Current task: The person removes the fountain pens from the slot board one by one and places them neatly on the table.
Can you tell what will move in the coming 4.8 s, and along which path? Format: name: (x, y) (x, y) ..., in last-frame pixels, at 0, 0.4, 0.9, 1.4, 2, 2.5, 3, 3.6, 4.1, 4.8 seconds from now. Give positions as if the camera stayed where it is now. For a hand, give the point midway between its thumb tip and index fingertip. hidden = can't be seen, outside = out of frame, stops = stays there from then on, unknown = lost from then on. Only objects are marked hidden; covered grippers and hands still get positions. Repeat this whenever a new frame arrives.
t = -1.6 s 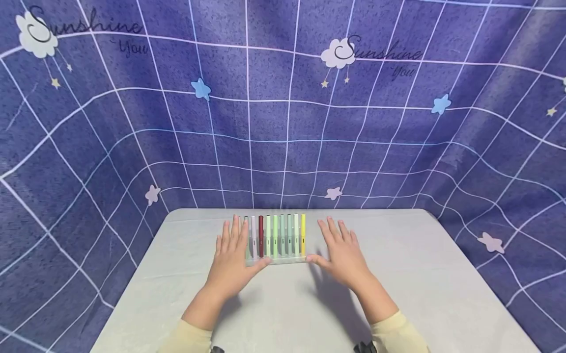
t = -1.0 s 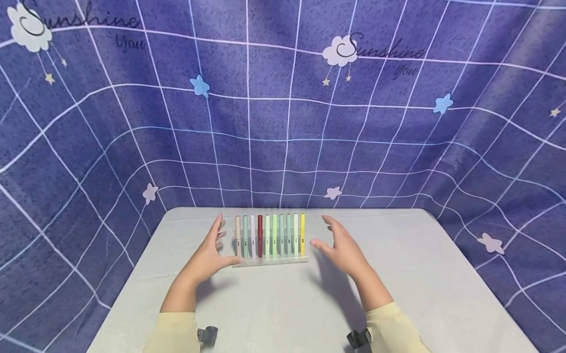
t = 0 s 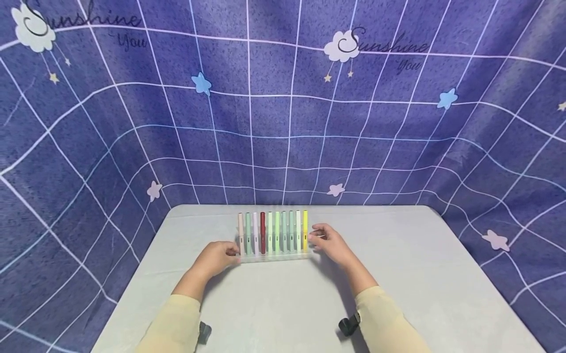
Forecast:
yellow fountain pen: (305, 231) (306, 232) (307, 231) (316, 232) (315, 247) (314, 249) (315, 250) (315, 249) (316, 257) (316, 257)
right hand: (304, 231) (299, 234) (301, 234) (310, 234) (309, 248) (309, 250) (311, 251) (313, 250) (304, 235) (293, 233)

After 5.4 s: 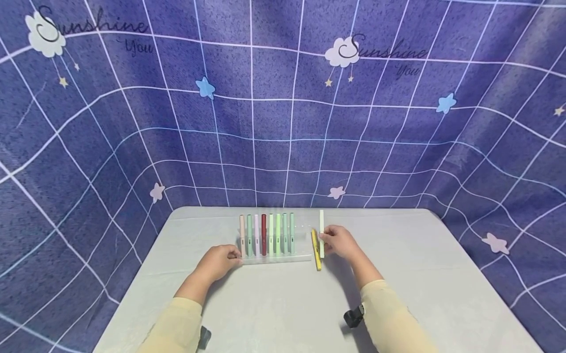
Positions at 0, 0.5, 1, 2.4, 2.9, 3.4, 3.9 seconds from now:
whitish mint fountain pen: (322, 233) (322, 248) (321, 248) (322, 256) stops
sage green fountain pen: (292, 234) (292, 234) (292, 234) (292, 234) (292, 234) (304, 227) (324, 230)
right hand: (314, 237) (316, 252) (316, 252) (291, 234) (285, 239) (297, 230) (318, 233)

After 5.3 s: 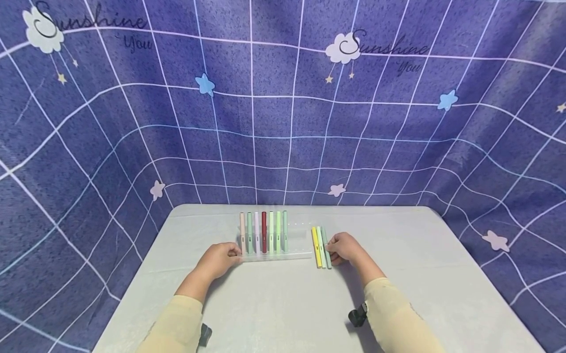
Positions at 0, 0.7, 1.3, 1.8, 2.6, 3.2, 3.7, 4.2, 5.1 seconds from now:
sage green fountain pen: (286, 231) (286, 231) (286, 231) (286, 231) (287, 230) (303, 226) (324, 228) (332, 239) (330, 249)
right hand: (321, 249) (322, 249) (306, 224) (286, 233) (282, 235) (296, 228) (318, 230) (327, 242) (326, 250)

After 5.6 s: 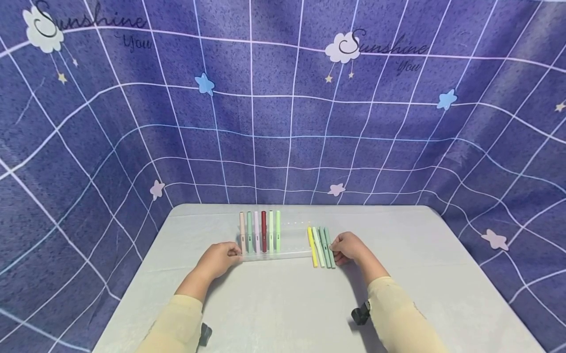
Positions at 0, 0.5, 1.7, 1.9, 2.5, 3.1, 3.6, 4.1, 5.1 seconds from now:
lime green fountain pen: (278, 231) (278, 231) (278, 231) (279, 231) (301, 218) (328, 225) (335, 238) (336, 244) (337, 245)
right hand: (325, 249) (325, 235) (272, 237) (274, 236) (294, 221) (321, 227) (329, 240) (330, 248) (331, 249)

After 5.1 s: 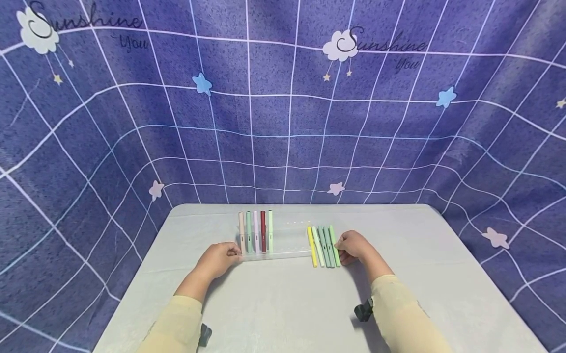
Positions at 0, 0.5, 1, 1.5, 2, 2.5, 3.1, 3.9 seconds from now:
pale green fountain pen: (270, 231) (270, 231) (270, 231) (270, 231) (270, 231) (270, 231) (288, 221) (329, 220)
right hand: (331, 248) (328, 230) (308, 228) (287, 231) (269, 234) (264, 236) (282, 223) (323, 222)

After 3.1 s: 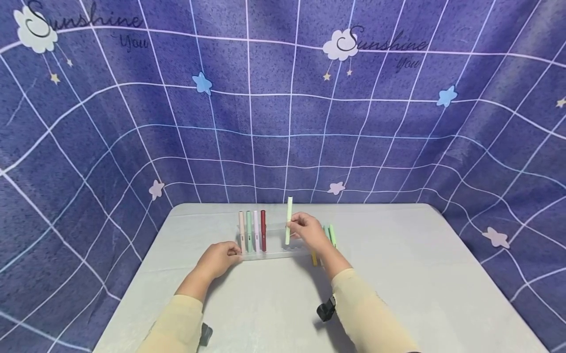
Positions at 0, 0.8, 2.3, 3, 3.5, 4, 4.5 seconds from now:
pale green fountain pen: (288, 221) (330, 219) (340, 243) stops
right hand: (282, 223) (323, 222) (335, 245) (321, 223) (293, 228) (273, 231) (259, 233)

